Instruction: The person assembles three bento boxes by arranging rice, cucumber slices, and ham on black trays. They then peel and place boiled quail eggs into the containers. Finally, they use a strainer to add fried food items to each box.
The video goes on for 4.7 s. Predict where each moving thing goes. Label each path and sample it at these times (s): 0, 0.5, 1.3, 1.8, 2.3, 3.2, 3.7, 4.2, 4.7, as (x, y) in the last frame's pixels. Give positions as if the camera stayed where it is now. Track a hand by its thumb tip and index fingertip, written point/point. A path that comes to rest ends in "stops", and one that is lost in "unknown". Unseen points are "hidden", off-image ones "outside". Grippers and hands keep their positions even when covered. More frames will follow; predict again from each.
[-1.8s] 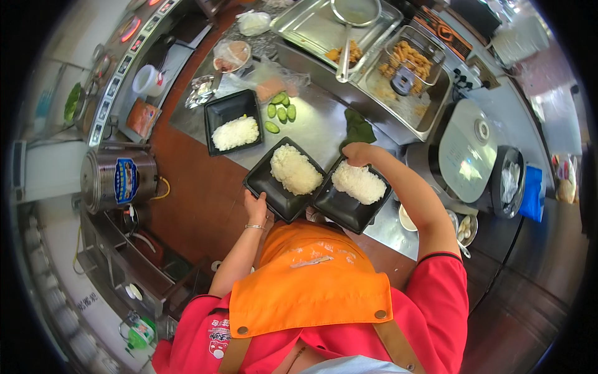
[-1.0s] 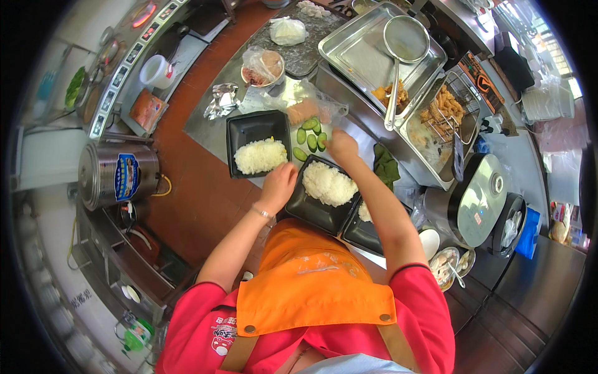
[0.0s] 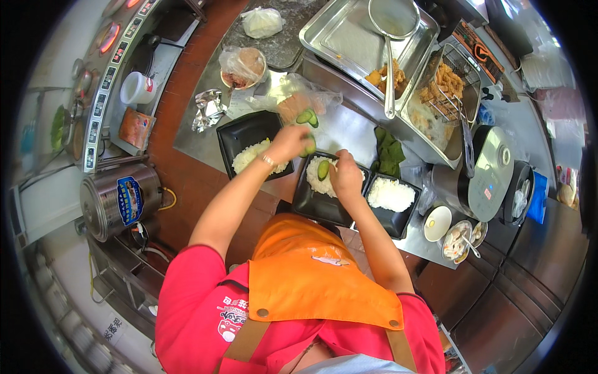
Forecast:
cucumber slice: (323, 169) (310, 173) stops
cucumber slice: (309, 145) (292, 132) (273, 157) (283, 160) stops
cucumber slice: (305, 116) (305, 118) (298, 156) (298, 149) (331, 135) (378, 185) stops
cucumber slice: (313, 120) (313, 115) (290, 133) (290, 133) (328, 155) (387, 193) stops
left hand: (310, 145)/(307, 139) (307, 154)/(306, 141) (273, 156)/(270, 151) (278, 152)/(276, 143) (294, 122)/(292, 123) (349, 153)/(354, 145) (317, 109)/(317, 108) (320, 124)/(321, 126) (320, 123)/(323, 131)
right hand: (332, 163)/(339, 156) (309, 122)/(321, 114) (302, 158)/(304, 154) (303, 147)/(306, 139) (329, 141)/(336, 142) (387, 194)/(391, 198) (326, 105)/(326, 108) (336, 141)/(335, 136) (323, 133)/(326, 139)

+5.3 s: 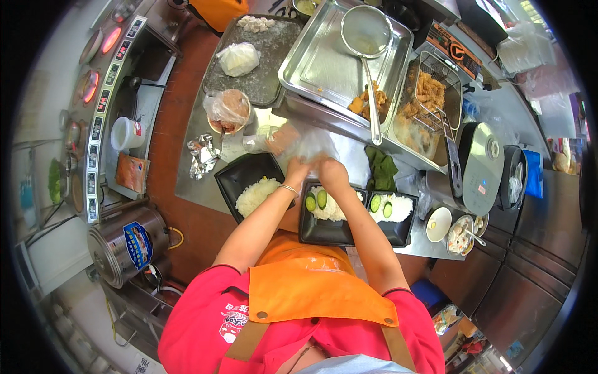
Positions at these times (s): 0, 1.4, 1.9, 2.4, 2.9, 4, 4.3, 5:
clear plastic bag of ham slices: (301, 143) (299, 141) (299, 141) (284, 141) (306, 144) (317, 143) stops
ham slice: hidden (343, 227) (333, 200) stops
ham slice: hidden (347, 230) (345, 202) hidden hidden hidden (344, 202) (344, 202)
ham slice: hidden hidden hidden hidden hidden (322, 190) (361, 213) (394, 206)
left hand: (311, 159)/(311, 158) (340, 224)/(335, 222) (328, 191)/(328, 187) (261, 157)/(263, 155) (266, 163)/(267, 161) (319, 184)/(336, 185) (357, 216)/(362, 209) (374, 213)/(377, 207)
right hand: (319, 166)/(320, 167) (349, 217)/(342, 220) (348, 197)/(354, 197) (280, 141)/(279, 138) (281, 147)/(280, 144) (329, 186)/(329, 174) (364, 214)/(369, 206) (394, 198)/(398, 196)

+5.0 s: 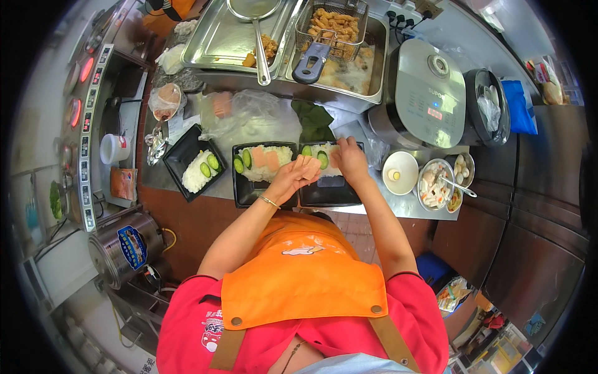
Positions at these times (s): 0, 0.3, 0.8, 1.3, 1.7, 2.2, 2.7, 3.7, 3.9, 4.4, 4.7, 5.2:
ham slice: (309, 169) (327, 171) (345, 156) stops
ham slice: (307, 170) (315, 171) (289, 183) (218, 176) (199, 180) stops
ham slice: hidden hidden (286, 188) (210, 198) (186, 197) (194, 190) (193, 186) stops
half boiled quail egg: (394, 175) (394, 175) (394, 175) (394, 175) (394, 175) (394, 175) (394, 175) (394, 175) (386, 174) (365, 174) (339, 168) (293, 158)
left hand: (307, 166)/(313, 161) (319, 168)/(320, 164) (286, 185)/(293, 174) (205, 194)/(216, 186) (189, 192)/(199, 184) (202, 186)/(207, 181) (184, 189)/(183, 189) (223, 129)/(226, 120) (229, 158)/(232, 150) (277, 179)/(278, 165) (273, 165)/(278, 155) (289, 183)/(297, 172)
right hand: (336, 149)/(341, 147) (331, 166)/(334, 167) (340, 149)/(347, 140) (222, 176)/(227, 174) (201, 181)/(202, 173) (202, 188)/(200, 178) (202, 184)/(206, 179) (370, 205)/(376, 201) (394, 179)/(396, 166) (361, 171)/(367, 159) (293, 154)/(297, 148) (396, 191)/(398, 183)

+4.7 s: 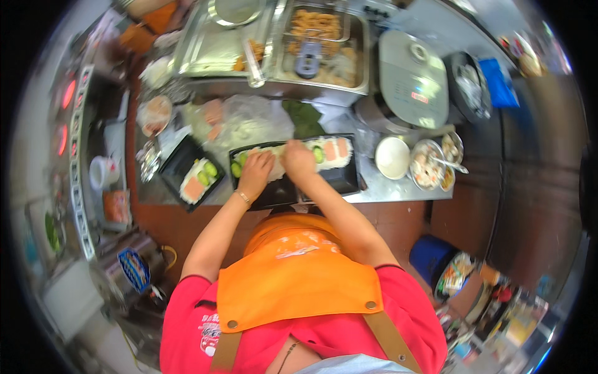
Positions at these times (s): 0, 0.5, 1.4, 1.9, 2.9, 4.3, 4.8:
half boiled quail egg: (332, 160) (285, 158) stops
boiled quail egg: hidden hidden hidden (411, 154) (439, 129) (436, 113) (431, 145)
left hand: (269, 167)/(272, 156) (288, 182)/(294, 170) (405, 177)/(407, 170) (415, 145)/(417, 143) (438, 123)/(440, 122) (439, 107)/(438, 108) (437, 147)/(432, 136)
right hand: (286, 154)/(289, 148) (391, 175)/(391, 167) (448, 155)/(451, 151) (429, 115)/(427, 111) (452, 148)/(450, 151) (448, 150)/(449, 152) (434, 156)/(434, 138)

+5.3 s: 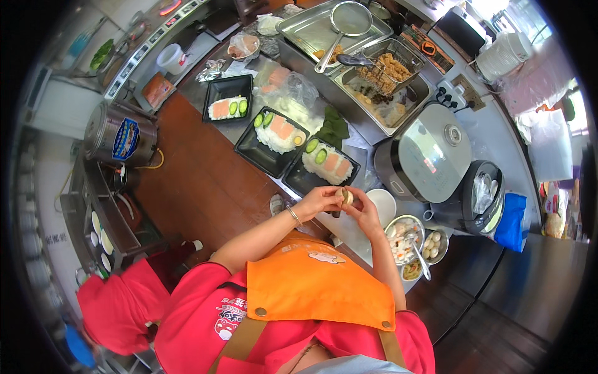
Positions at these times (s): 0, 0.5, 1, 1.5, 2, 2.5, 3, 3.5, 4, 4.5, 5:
boiled quail egg: (347, 196) (292, 177) (294, 171) (338, 170) (342, 173) (344, 179) (344, 179) (343, 181) (341, 180) (345, 185) (349, 201)
left hand: (340, 197)/(346, 191) (299, 177)/(305, 177) (294, 163)/(305, 170) (335, 169)/(338, 166) (343, 180)/(347, 168) (344, 186)/(349, 175) (346, 184)/(351, 176) (340, 185)/(345, 179) (343, 187)/(343, 181) (346, 179)/(347, 182) (354, 184)/(360, 195)
right hand: (343, 207)/(346, 189) (350, 187)/(359, 180) (348, 175)/(361, 169) (340, 180)/(352, 172) (342, 187)/(353, 175) (340, 193)/(351, 179) (340, 193)/(353, 178) (345, 193)/(353, 179) (339, 195)/(349, 179) (342, 200)/(355, 181) (349, 212)/(361, 193)

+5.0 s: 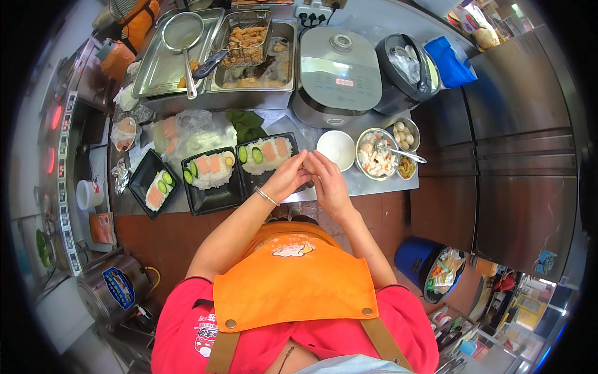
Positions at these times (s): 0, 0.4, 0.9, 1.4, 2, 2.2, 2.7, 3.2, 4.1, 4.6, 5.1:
boiled quail egg: (311, 169) (323, 177) (347, 175) (330, 157) (341, 154) (345, 149) hidden hidden hidden hidden hidden
boiled quail egg: hidden hidden hidden hidden hidden (400, 137) (366, 130) (388, 113) (392, 107) (394, 113) (395, 116)
left hand: (302, 152)/(315, 155) (327, 180)/(334, 173) (346, 180)/(343, 174) (331, 163)/(322, 152) (336, 161)/(333, 149) (377, 141)/(369, 134) (362, 126)/(365, 122) (384, 110)/(386, 106) (389, 102)/(393, 101) (390, 109)/(394, 106) (392, 112)/(397, 109)
right hand: (319, 176)/(314, 155) (331, 188)/(331, 171) (346, 187)/(345, 171) (404, 151)/(404, 149) (402, 143)/(403, 135) (399, 140)/(402, 130) (382, 110)/(382, 112) (398, 130)/(395, 129) stops

